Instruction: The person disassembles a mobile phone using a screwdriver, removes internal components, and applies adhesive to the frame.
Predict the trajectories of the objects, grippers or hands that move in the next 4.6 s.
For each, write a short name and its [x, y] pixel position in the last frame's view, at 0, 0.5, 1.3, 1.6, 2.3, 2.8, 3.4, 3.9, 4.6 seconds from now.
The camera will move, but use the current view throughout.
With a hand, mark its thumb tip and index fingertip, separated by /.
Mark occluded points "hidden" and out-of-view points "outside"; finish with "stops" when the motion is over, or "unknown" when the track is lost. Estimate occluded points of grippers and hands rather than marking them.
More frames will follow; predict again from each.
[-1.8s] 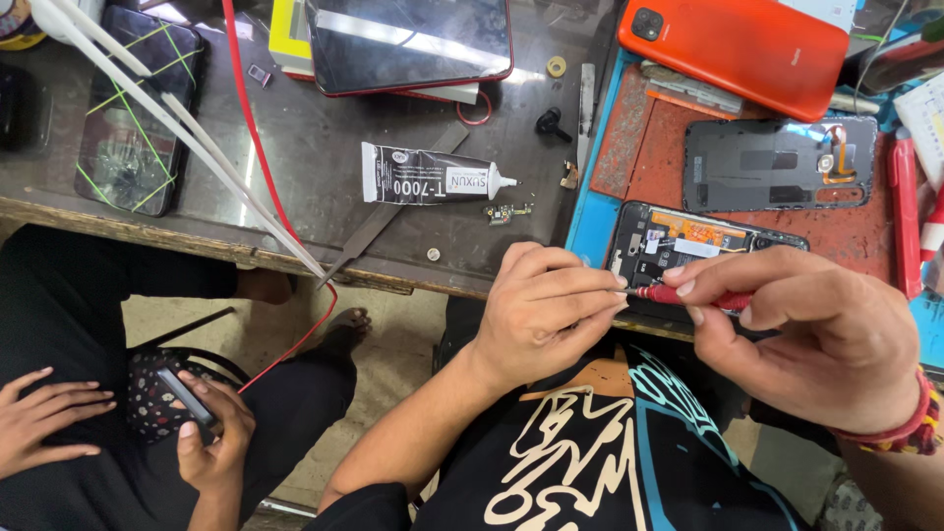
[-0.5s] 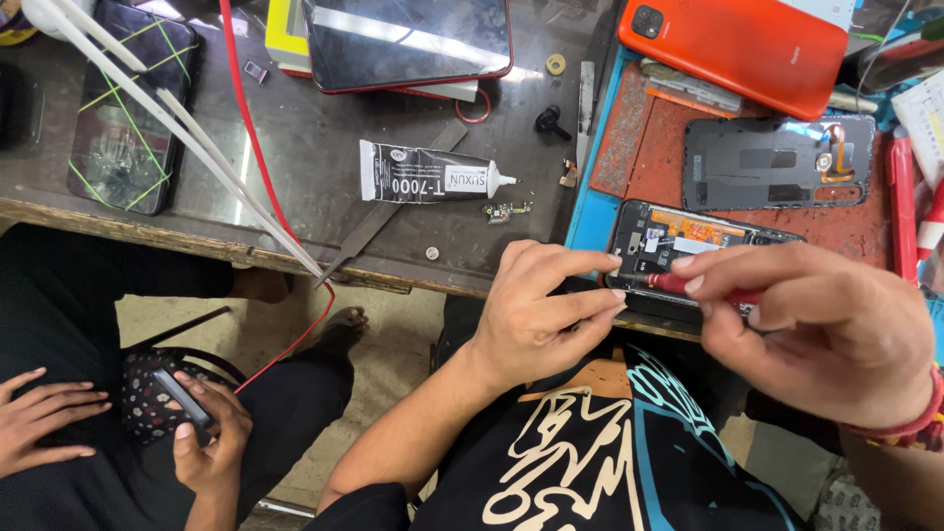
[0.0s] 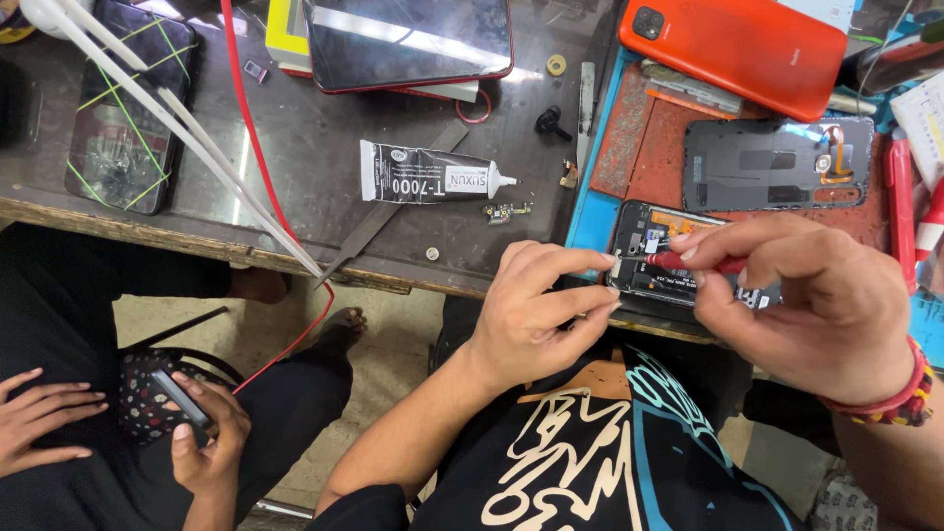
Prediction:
red precision screwdriver: [708, 263] [706, 261] [690, 265] [675, 262] hidden hidden hidden [788, 293] [731, 381]
left hand: [604, 310]/[611, 299] [604, 309]/[608, 298] [599, 302]/[598, 291] [593, 289]/[593, 274] [594, 288]/[592, 273] [595, 288]/[592, 273] [591, 290]/[588, 271] [599, 312]/[595, 297] [604, 400]/[601, 369]
right hand: [700, 277]/[758, 270] [696, 276]/[755, 270] [677, 297]/[677, 241] [697, 310]/[668, 269] [667, 303]/[651, 270] [663, 305]/[652, 266] [663, 307]/[661, 263] [788, 279]/[830, 208] [660, 378]/[702, 319]

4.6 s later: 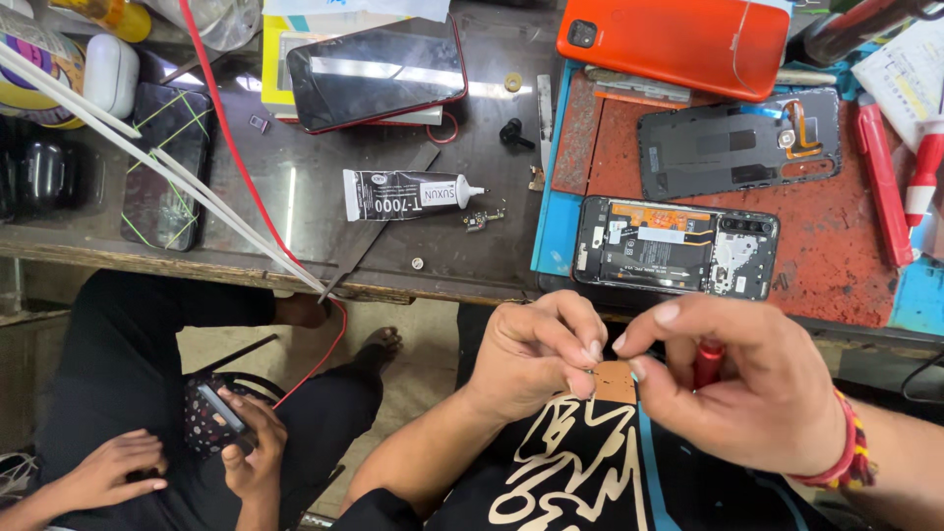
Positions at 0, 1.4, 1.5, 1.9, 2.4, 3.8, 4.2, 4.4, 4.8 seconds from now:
red precision screwdriver: [708, 363] [690, 349] [710, 344] [762, 356] [717, 358] [669, 279] [656, 280] [637, 287] [642, 290]
left hand: [588, 392]/[581, 363] [606, 346]/[597, 335] [603, 358]/[598, 347] [581, 346]/[589, 349] [584, 344]/[590, 345] [582, 295]/[565, 254] [581, 293]/[570, 257] [581, 295]/[579, 270] [579, 290]/[578, 267]
right hand: [646, 367]/[665, 304] [624, 344]/[667, 316] [641, 336]/[708, 299] [749, 342]/[805, 300] [714, 362]/[798, 331] [650, 291]/[700, 268] [635, 296]/[676, 278] [641, 327]/[637, 302] [649, 342]/[667, 311]

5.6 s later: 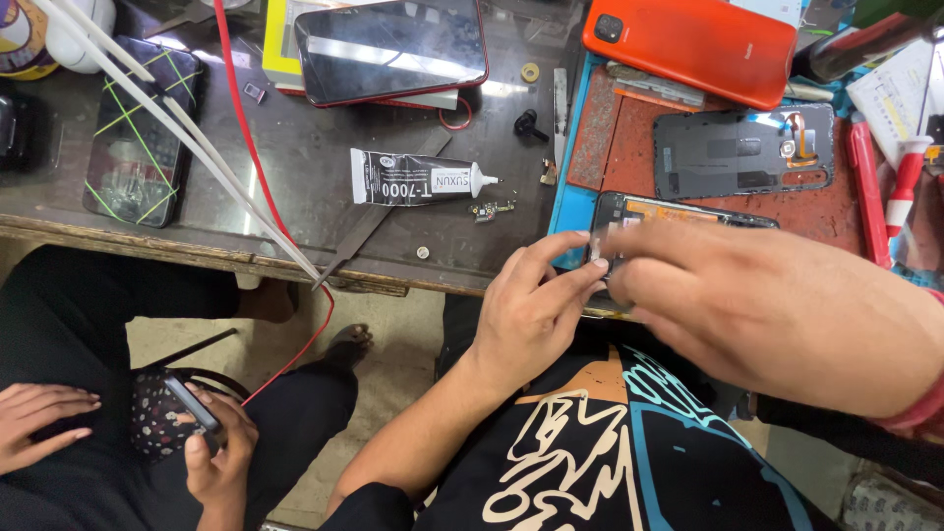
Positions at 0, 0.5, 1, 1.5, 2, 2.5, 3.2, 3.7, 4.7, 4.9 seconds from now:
red precision screwdriver: hidden hidden hidden [678, 278] [904, 165] [846, 190] [837, 170] [891, 239] hidden hidden
dark grey phone back cover: [743, 150] [743, 150] [743, 150] [743, 150] [743, 150] [753, 179] [763, 182] [833, 231] hidden hidden
left hand: [595, 285]/[601, 262] [593, 285]/[599, 263] [591, 286]/[601, 264] [595, 290]/[600, 266] [596, 304]/[607, 268] stops
right hand: [641, 331]/[636, 292] [654, 324]/[642, 287] [661, 335]/[652, 296] [670, 314]/[678, 269] [876, 166]/outside [791, 215]/[819, 141] [787, 231]/[802, 125] [922, 268]/[939, 242] outside outside

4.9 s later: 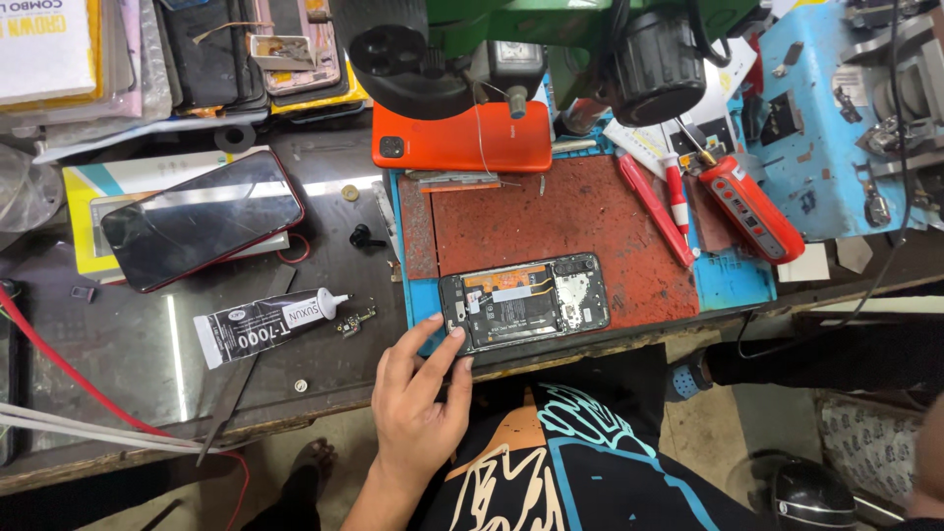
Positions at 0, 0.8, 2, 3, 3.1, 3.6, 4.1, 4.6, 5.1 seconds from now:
red precision screwdriver: hidden [720, 200] [547, 339] [492, 260] [485, 258] [465, 270] [424, 265] hidden hidden
left hand: [466, 361]/[458, 331] [468, 368]/[456, 334] [469, 378]/[461, 359] [481, 353]/[441, 314] stops
right hand: [870, 173]/[855, 192] [714, 188]/[707, 196] [536, 353]/[534, 341] [480, 269]/[484, 242] [473, 273]/[474, 246] [455, 284]/[448, 267] [436, 296]/[420, 263] [441, 295]/[436, 258] [433, 306]/[433, 270]

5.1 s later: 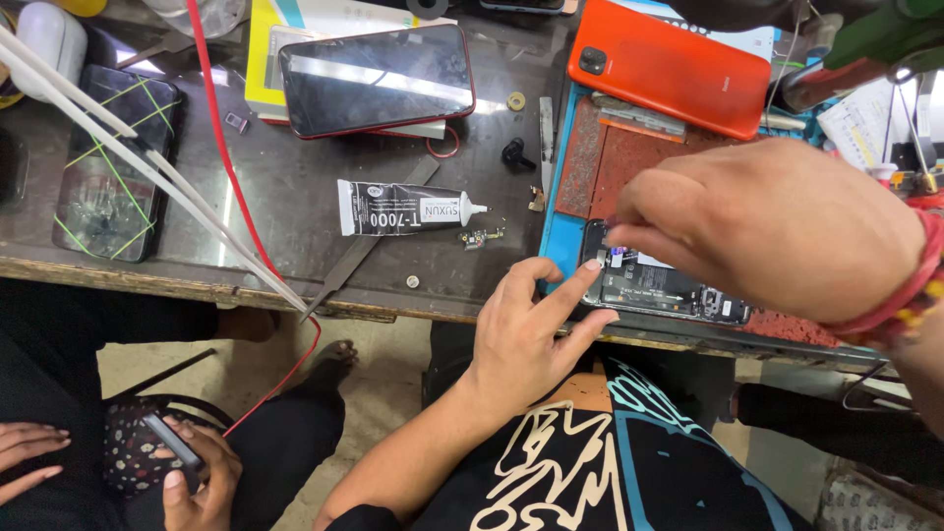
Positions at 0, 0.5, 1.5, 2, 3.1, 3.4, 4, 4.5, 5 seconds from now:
red precision screwdriver: hidden hidden [697, 192] [685, 200] [666, 207] [696, 224] [699, 201] [655, 231] [617, 257]
left hand: [608, 318]/[593, 265] [608, 321]/[593, 268] [605, 325]/[588, 273] [601, 326]/[584, 274] [602, 325]/[585, 274] [598, 318]/[585, 271] [569, 280]/[570, 260] stops
right hand: [617, 256]/[632, 219] [620, 259]/[619, 216] [661, 203]/[697, 149] [659, 216]/[696, 169] [641, 227]/[651, 211] [672, 237]/[708, 220] [678, 211]/[722, 181] [634, 268]/[631, 248] [616, 303]/[603, 284]

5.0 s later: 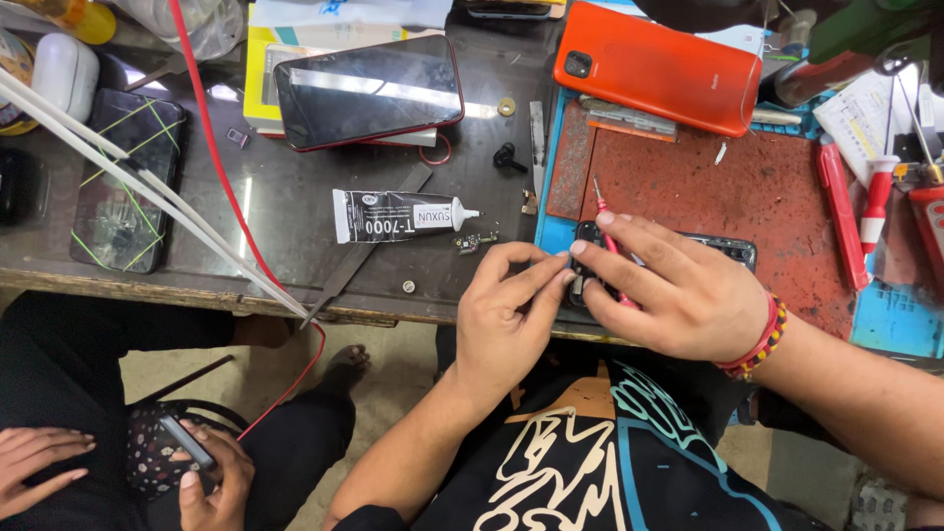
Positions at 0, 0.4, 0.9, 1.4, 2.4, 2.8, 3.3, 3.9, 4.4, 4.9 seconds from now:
red precision screwdriver: [611, 248] [661, 289] [668, 288] [668, 290] [667, 291] [666, 292] [652, 276] [638, 276] [627, 269] hidden
left hand: [564, 277]/[565, 254] [569, 277]/[566, 249] [572, 289]/[574, 264] [574, 294]/[579, 270] [574, 295]/[578, 275] [576, 295]/[581, 271] [570, 289]/[573, 265] [570, 289]/[572, 265] [575, 296]/[572, 270] [571, 295]/[572, 275]
right hand: [612, 294]/[598, 275] [665, 304]/[685, 295] [678, 306]/[705, 285] [691, 308]/[721, 287] [682, 311]/[710, 290] [679, 309]/[706, 294] [670, 299]/[692, 286] [641, 316]/[634, 281] [625, 310]/[634, 247] [640, 312]/[620, 271]

